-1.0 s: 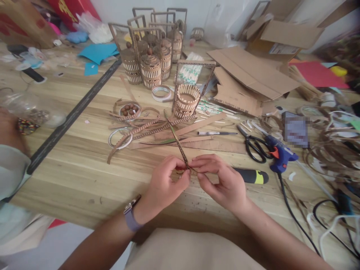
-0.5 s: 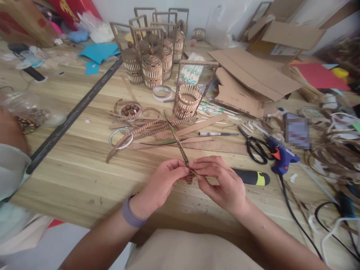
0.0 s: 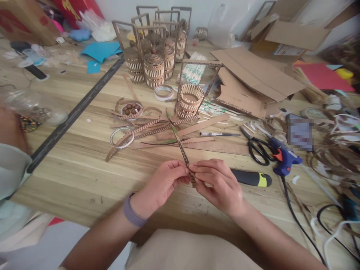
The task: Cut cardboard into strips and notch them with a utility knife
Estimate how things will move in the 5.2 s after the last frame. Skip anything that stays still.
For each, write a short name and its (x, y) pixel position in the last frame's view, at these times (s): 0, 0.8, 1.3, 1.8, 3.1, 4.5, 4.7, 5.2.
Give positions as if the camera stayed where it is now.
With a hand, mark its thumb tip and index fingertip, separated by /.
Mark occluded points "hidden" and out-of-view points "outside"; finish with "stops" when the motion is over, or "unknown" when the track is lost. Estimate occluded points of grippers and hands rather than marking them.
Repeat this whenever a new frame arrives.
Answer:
left hand: (193, 172)/(186, 175) (196, 172)/(191, 176) (197, 168)/(199, 172) (197, 170)/(199, 171) (200, 168)/(201, 167) (202, 169)/(203, 168) (200, 166)/(201, 165) (197, 162)/(199, 162)
right hand: (195, 176)/(193, 181) (202, 168)/(202, 170) (196, 171)/(192, 175) (199, 167)/(196, 168) (196, 167)/(192, 169) (198, 165)/(192, 166) (195, 167)/(190, 167) (192, 161)/(187, 163)

